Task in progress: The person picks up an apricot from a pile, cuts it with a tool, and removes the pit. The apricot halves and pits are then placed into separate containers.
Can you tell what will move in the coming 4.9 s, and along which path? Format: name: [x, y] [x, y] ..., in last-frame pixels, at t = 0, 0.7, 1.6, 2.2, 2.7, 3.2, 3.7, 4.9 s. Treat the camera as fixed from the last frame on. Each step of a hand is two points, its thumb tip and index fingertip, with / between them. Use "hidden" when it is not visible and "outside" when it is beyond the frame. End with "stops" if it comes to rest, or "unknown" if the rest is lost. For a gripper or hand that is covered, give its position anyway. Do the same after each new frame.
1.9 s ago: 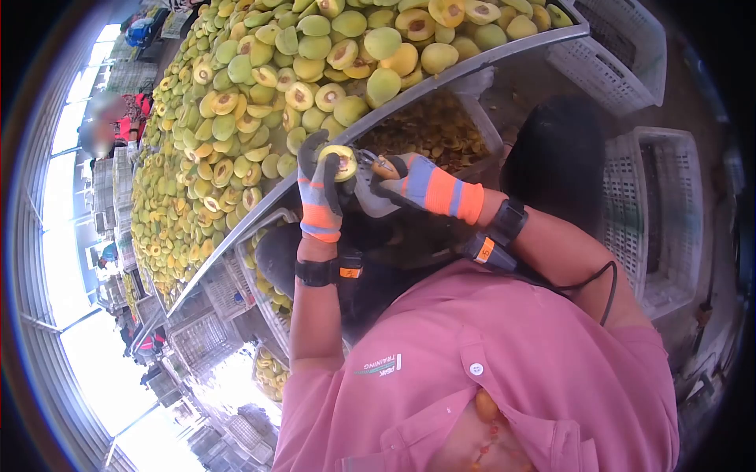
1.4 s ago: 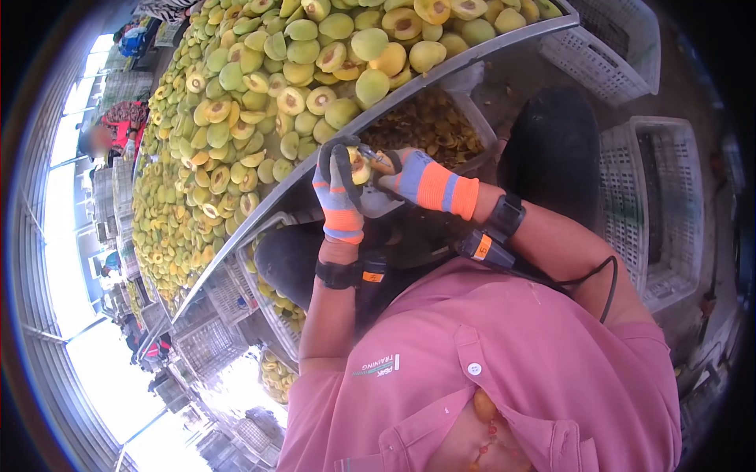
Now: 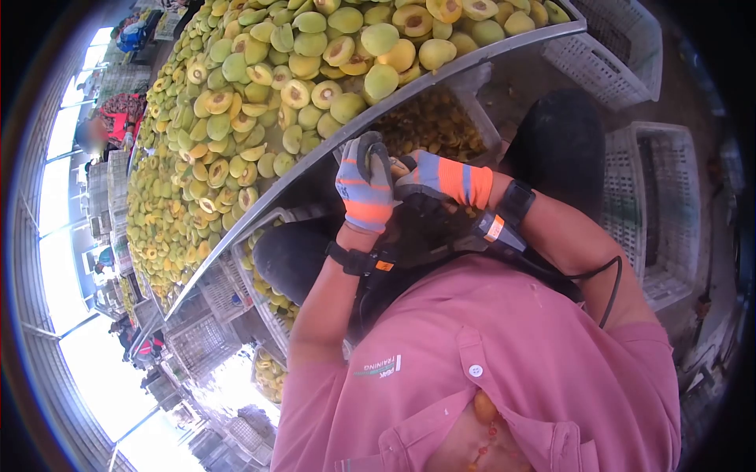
wooden-handled pitting tool: [399, 166] [400, 179] [396, 183] [406, 149] [397, 148] [370, 160] [382, 157] [392, 188]
pale green apricot half: hidden hidden [385, 162] [321, 190] hidden hidden hidden hidden
yellow apricot half: [217, 172] [217, 172] [217, 172] [217, 172] [217, 172] [253, 158] [360, 160] [377, 188]
left hand: [376, 153]/[378, 140] [382, 150]/[388, 139] [370, 149]/[387, 150] [310, 174]/[315, 166] [208, 185]/[212, 190] [247, 159]/[246, 155] [371, 153]/[355, 130] [379, 160]/[386, 164]
right hand: [394, 191]/[399, 194] [398, 201]/[390, 208] [406, 197]/[402, 210] [398, 163]/[397, 170] [382, 163]/[396, 169] [359, 180]/[366, 185] [379, 176]/[375, 170] [391, 200]/[390, 217]

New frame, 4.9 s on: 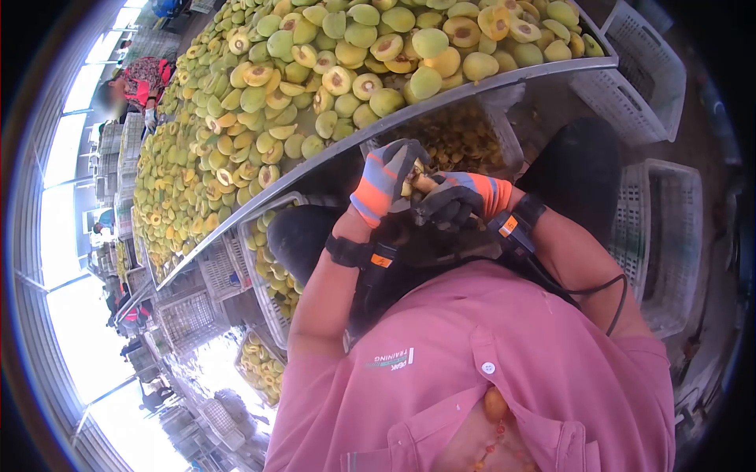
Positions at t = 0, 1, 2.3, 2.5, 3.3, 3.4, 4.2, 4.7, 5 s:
wooden-handled pitting tool: [424, 183] [449, 144] [427, 146] [422, 143] [427, 158] [425, 160] [438, 183] [448, 147] [439, 147]
yellow apricot half: [410, 181] [388, 156] hidden hidden hidden hidden hidden hidden hidden
yellow-green apricot half: [337, 80] [337, 80] [333, 82] [371, 118] [411, 152] [407, 156] [430, 167] [273, 215] hidden
left hand: [419, 154]/[422, 160] [357, 128]/[391, 136] [347, 77]/[332, 71] [358, 96]/[370, 95] [414, 138]/[410, 131] [416, 152]/[408, 133] [430, 149]/[437, 155] [269, 203]/[259, 193] [306, 151]/[293, 145]
right hand: [422, 194]/[418, 211] [434, 156]/[426, 160] [417, 161]/[420, 163] [410, 158]/[412, 159] [422, 175]/[420, 174] [423, 180]/[423, 176] [439, 208]/[437, 215] [431, 155]/[430, 164] [419, 157]/[424, 167]

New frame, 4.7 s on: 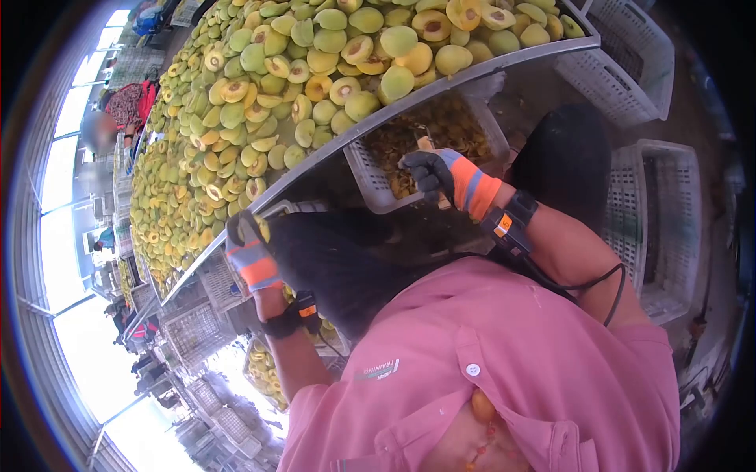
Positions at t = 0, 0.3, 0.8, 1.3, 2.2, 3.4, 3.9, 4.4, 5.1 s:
wooden-handled pitting tool: [425, 146] [416, 148] [410, 149] [394, 147] [401, 152] [400, 170] [406, 184] [407, 193] [376, 189]
large green apricot half with yellow flesh: [361, 105] [361, 105] [362, 96] [353, 134] [375, 146] [384, 161] [384, 172] [379, 181] [327, 194]
left hand: [254, 218]/[244, 209] [284, 165]/[271, 160] [372, 109]/[348, 90] [368, 148]/[356, 129] [388, 155]/[372, 127] [367, 137]/[385, 137] [390, 164]/[400, 152] [389, 177]/[387, 157] [304, 193]/[320, 172]
right hand: [408, 156]/[408, 165] [397, 159]/[403, 169] [394, 163]/[403, 176] [382, 168]/[384, 166] [396, 174]/[398, 172] [395, 187]/[401, 189] [408, 209]/[409, 209] [414, 209]/[411, 222] [362, 204]/[357, 200]

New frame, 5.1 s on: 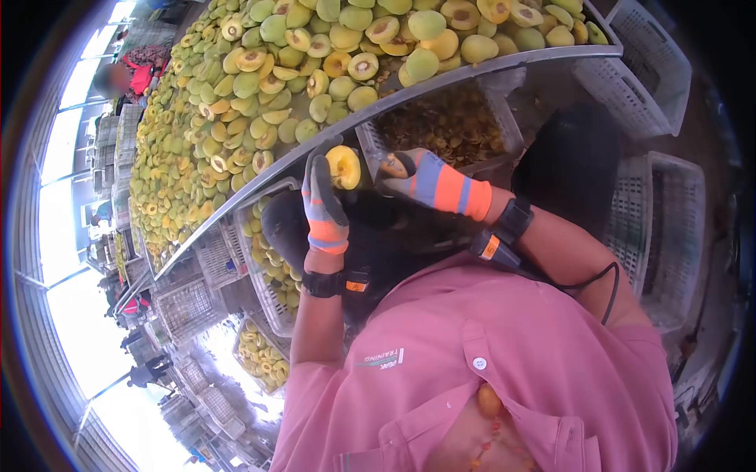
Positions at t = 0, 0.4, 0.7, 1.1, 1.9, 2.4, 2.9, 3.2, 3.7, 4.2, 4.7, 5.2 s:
wooden-handled pitting tool: [393, 166] [422, 144] [403, 161] [415, 164] [407, 140] [413, 138] [412, 139] [416, 140] [413, 150] [421, 158] [417, 185] [427, 133]
large green apricot half with yellow flesh: [343, 166] [350, 157] [368, 158] hidden hidden hidden hidden hidden hidden hidden hidden hidden
green apricot half with yellow flesh: [320, 107] [320, 107] [320, 107] [320, 107] [331, 121] [389, 135] [395, 130] [395, 122] [402, 142] [393, 145] [408, 173] [299, 185]
left hand: [320, 162]/[337, 144] [358, 156]/[347, 136] [341, 151]/[346, 138] [241, 220]/[224, 218] [308, 117]/[329, 114] [370, 117]/[389, 113] [381, 115]/[390, 108] [395, 121]/[395, 105] [390, 120]/[398, 116] [412, 140]/[417, 128] [407, 154]/[418, 158] [276, 166]/[296, 159]
right hand: [378, 180]/[373, 176] [422, 159]/[427, 150] [413, 167]/[418, 158] [423, 173]/[426, 167] [401, 155]/[400, 152] [414, 152]/[410, 147] [409, 158]/[409, 155] [408, 159]/[407, 159] [410, 167]/[410, 165] [416, 181]/[415, 189] [419, 200]/[413, 206] [415, 145]/[419, 152]

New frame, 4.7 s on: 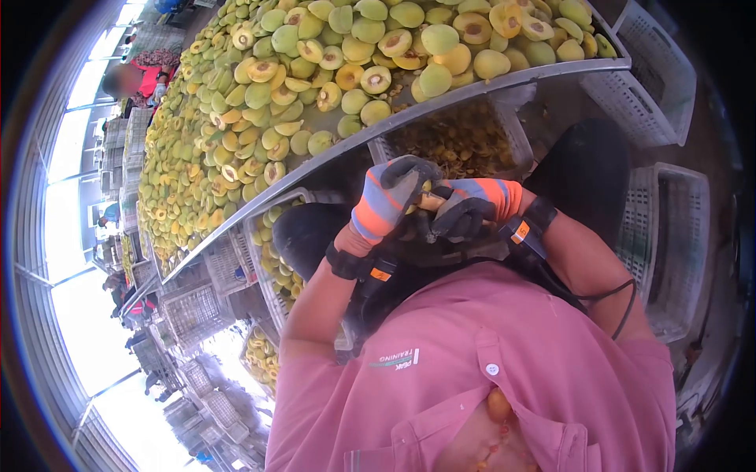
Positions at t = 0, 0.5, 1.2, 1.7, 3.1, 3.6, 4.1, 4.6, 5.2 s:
wooden-handled pitting tool: [431, 203] [440, 150] [440, 125] [436, 141] [460, 122] [442, 132] [434, 152] [430, 160] [437, 178]
green apricot half with yellow flesh: [423, 191] [314, 202] hidden hidden hidden hidden hidden hidden hidden
pale green apricot half: [274, 172] [274, 172] [276, 166] [335, 153] [434, 119] [410, 157] [403, 151] [412, 157] [414, 176]
left hand: [422, 173]/[432, 177] [291, 182]/[311, 176] [282, 169]/[270, 159] [330, 148]/[320, 129] [455, 167]/[446, 161] [414, 147]/[416, 128] [386, 139]/[399, 131] [400, 135]/[411, 135] [414, 154]/[419, 144]
right hand: [433, 218]/[427, 224] [428, 161]/[432, 168] [430, 132]/[421, 137] [417, 154]/[430, 170] [442, 127]/[444, 142] [426, 153]/[426, 141] [431, 171]/[428, 164] [426, 176]/[430, 170] [437, 195]/[445, 192]

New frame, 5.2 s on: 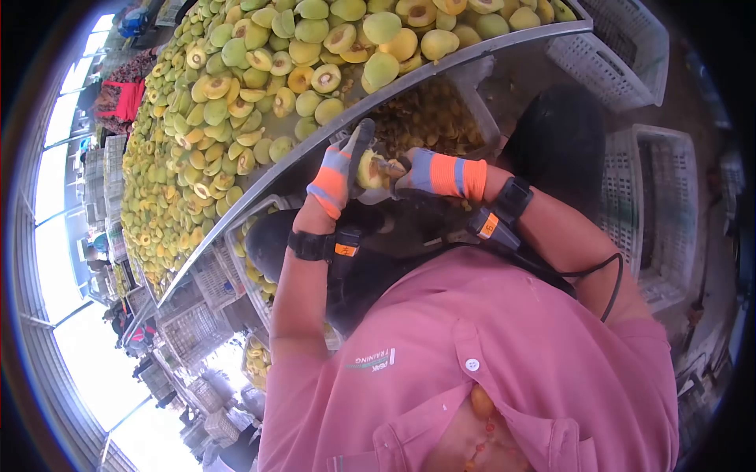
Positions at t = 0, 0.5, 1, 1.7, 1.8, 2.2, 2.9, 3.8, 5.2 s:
wooden-handled pitting tool: [395, 169] [392, 163] [392, 155] [394, 156] [395, 157] [397, 153] [392, 191] [382, 196] [389, 125]
pale green apricot half: [372, 170] hidden hidden hidden hidden hidden hidden [355, 181] hidden
left hand: [368, 147]/[373, 137] [366, 143]/[371, 135] [359, 135]/[364, 124] [367, 136]/[376, 130] [363, 136]/[375, 131] [371, 129]/[374, 122] [380, 168]/[388, 154] [372, 185]/[369, 163] [258, 140]/[251, 136]
right hand: [395, 186]/[405, 181] [391, 187]/[398, 188] [385, 179]/[389, 179] [397, 186]/[401, 183] [398, 190]/[399, 185] [385, 178]/[394, 175] [400, 215]/[397, 221] [388, 208]/[384, 219] [383, 134]/[379, 143]

